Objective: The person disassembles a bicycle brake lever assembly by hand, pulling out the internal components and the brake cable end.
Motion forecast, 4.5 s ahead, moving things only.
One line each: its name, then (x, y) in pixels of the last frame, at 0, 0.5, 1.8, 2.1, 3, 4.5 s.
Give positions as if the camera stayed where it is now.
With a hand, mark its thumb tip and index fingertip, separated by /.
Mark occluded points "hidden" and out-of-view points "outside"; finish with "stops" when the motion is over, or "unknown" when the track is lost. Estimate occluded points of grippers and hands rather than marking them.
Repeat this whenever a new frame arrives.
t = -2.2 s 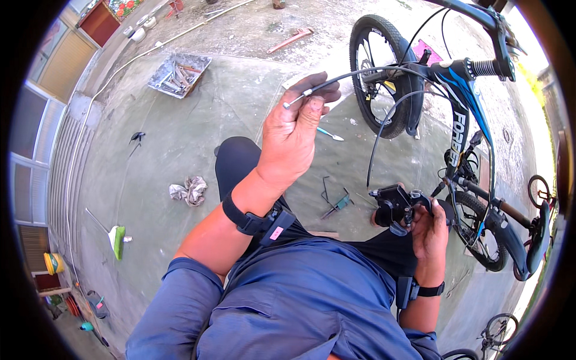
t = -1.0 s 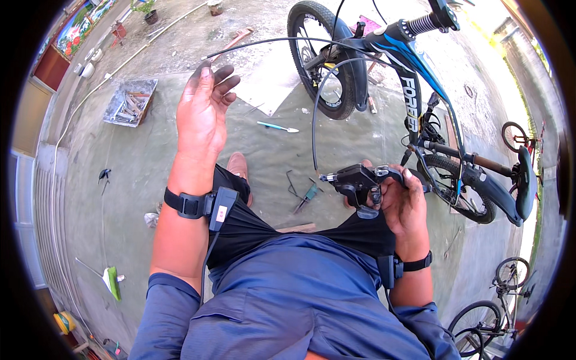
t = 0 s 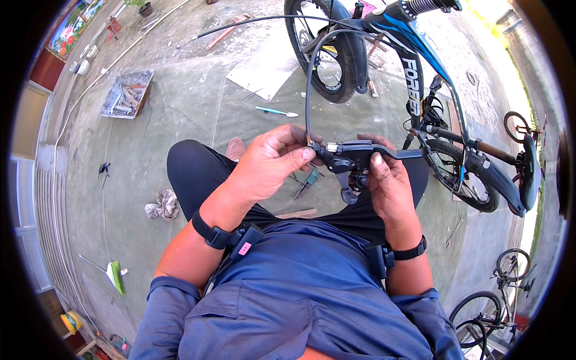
black brake lever and shifter assembly: (351, 159) (337, 156) (323, 173) (313, 183) (309, 166) (299, 183)
gray shifter cable housing: (310, 72) (299, 70) (309, 81) (310, 84) (326, 74) (308, 76)
left hand: (313, 151)/(318, 142) (297, 139)/(304, 133) (312, 155)/(317, 152) (319, 154)/(317, 146) (305, 193)/(289, 143) (265, 178)/(310, 166)
right hand: (373, 152)/(362, 138) (353, 171)/(346, 146) (330, 183)/(331, 147) (316, 180)/(315, 147) (339, 148)/(333, 131) (328, 138)/(304, 137)

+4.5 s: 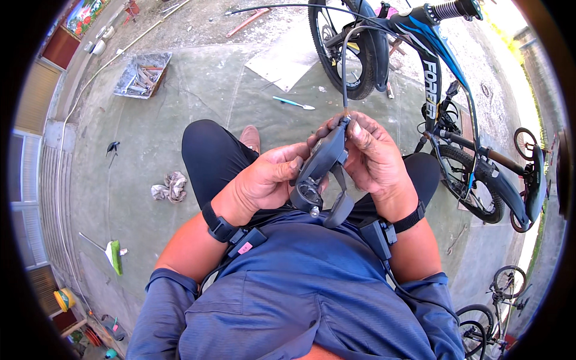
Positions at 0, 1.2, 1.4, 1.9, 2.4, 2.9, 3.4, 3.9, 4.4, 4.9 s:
black brake lever and shifter assembly: (322, 166) (307, 155) (307, 154) (308, 156) (310, 150) (308, 148) (310, 148) (341, 168) (348, 162) (349, 161)
gray shifter cable housing: (344, 61) (337, 58) (340, 57) (347, 57) (345, 56) (343, 57) (342, 58) (351, 74) stops
left hand: (290, 158)/(331, 153) (249, 133)/(301, 142) (247, 128)/(316, 137) (247, 134)/(319, 139) (281, 173)/(307, 131) (309, 194)/(303, 127) (321, 189)/(307, 126) (326, 152)/(326, 136) (334, 156)/(336, 146) (330, 156)/(333, 145)
right hand: (355, 124)/(331, 122) (335, 118)/(326, 110) (337, 119)/(326, 108) (337, 121)/(323, 109) (338, 124)/(327, 112) (338, 126)/(330, 116) (327, 138)/(322, 119) (342, 162)/(342, 148) (344, 162)/(348, 146) (344, 162)/(348, 144)

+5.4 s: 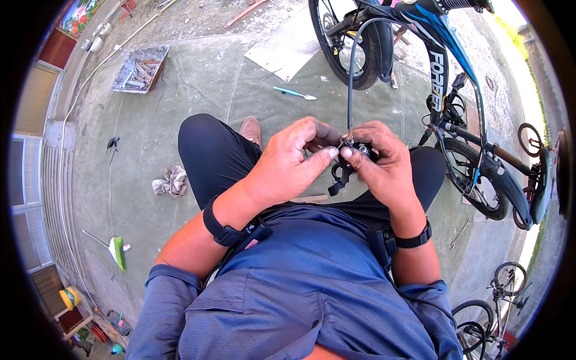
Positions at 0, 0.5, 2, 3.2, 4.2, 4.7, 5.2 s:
black brake lever and shifter assembly: (349, 159) (349, 165) (363, 179) (377, 181) (379, 178) (361, 161) (349, 163)
left hand: (330, 151)/(333, 140) (339, 128)/(342, 128) (356, 134)/(365, 137) (359, 147)/(368, 148) (360, 137)/(370, 126) (359, 121)/(363, 122) (355, 123)/(345, 125)
right hand: (344, 155)/(350, 141) (344, 153)/(346, 145) (365, 163)/(346, 138) (391, 160)/(346, 146) (393, 152)/(358, 159) (403, 134)/(349, 133) (358, 164)/(348, 142)

